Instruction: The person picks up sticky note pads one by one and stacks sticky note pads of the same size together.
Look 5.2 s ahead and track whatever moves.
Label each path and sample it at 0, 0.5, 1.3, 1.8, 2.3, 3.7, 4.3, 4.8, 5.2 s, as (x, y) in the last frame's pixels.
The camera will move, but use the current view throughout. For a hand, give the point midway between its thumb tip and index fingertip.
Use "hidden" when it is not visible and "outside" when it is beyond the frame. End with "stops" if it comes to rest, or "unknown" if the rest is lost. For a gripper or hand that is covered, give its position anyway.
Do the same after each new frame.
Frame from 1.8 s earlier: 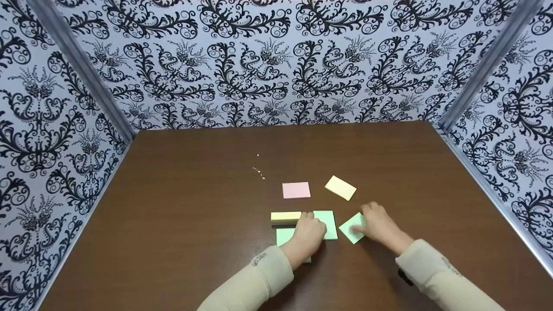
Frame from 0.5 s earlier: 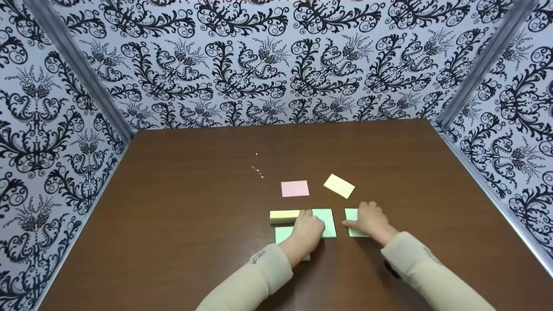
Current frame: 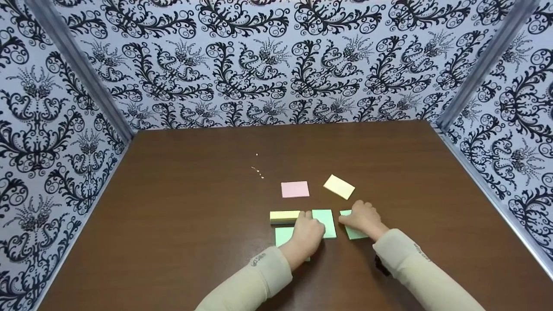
small green sticky note pad: (355, 224) (336, 224) (331, 223) (325, 223) stops
right hand: (350, 217) (335, 220) (330, 219) (328, 214) (324, 216) (328, 226) stops

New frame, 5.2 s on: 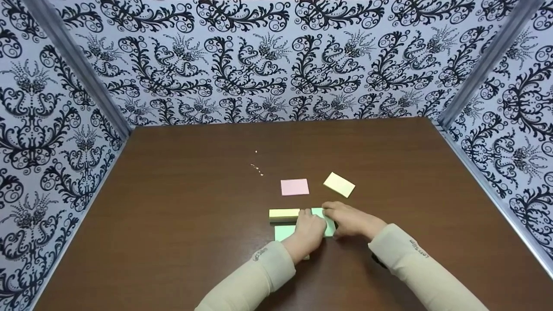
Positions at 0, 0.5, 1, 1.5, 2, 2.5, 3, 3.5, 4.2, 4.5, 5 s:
small yellow sticky note pad: (340, 185) (339, 184) (338, 186) (344, 202) (344, 202) (349, 205) (350, 206) (346, 210) (338, 219) (337, 220) (329, 221)
right hand: (330, 228) (348, 191) (350, 197) (353, 203) (345, 211) (356, 216) (347, 201) (344, 205) (335, 213) (336, 214) (329, 215)

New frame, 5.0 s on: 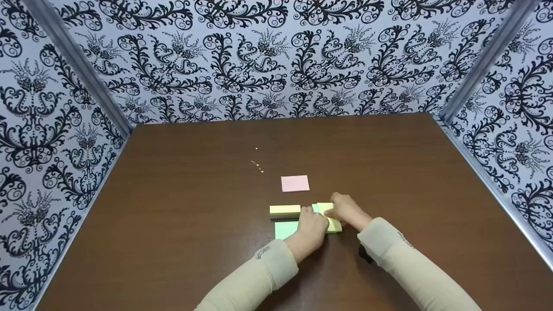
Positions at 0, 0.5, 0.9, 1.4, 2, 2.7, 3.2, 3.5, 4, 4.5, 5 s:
small pink sticky note pad: (295, 183) (295, 183) (295, 183) (295, 183) (295, 183) (295, 183) (295, 183) (295, 183) (295, 183) (301, 183) (307, 182)

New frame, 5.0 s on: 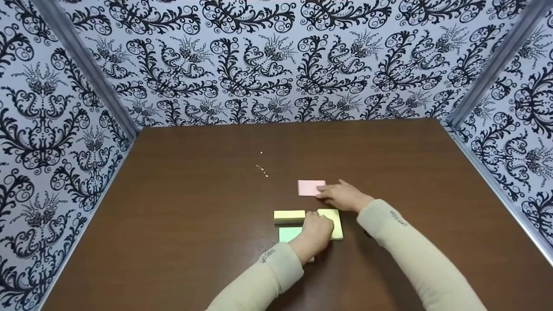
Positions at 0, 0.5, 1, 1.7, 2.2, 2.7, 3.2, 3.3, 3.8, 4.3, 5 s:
small pink sticky note pad: (312, 187) (347, 192) (347, 192) (355, 198) (357, 198) (359, 204) (347, 218) (345, 218) (343, 220) (337, 222) (331, 223)
right hand: (323, 202) (358, 205) (346, 198) (358, 205) (357, 192) (358, 202) (348, 214) (345, 216) (344, 220) (341, 221) (338, 220)

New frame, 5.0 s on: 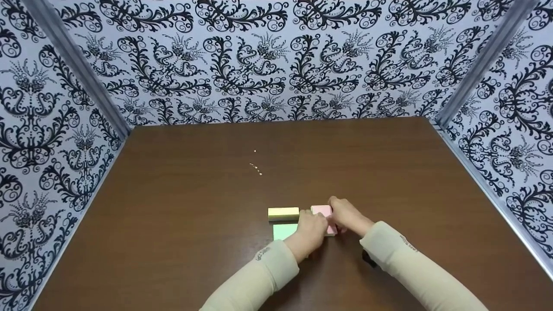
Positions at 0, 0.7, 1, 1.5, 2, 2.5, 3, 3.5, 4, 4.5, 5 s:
left hand: (321, 230) (321, 231) (321, 231) (321, 231) (321, 230) (321, 229) (320, 229) (307, 214) (271, 207) (312, 229) (321, 229)

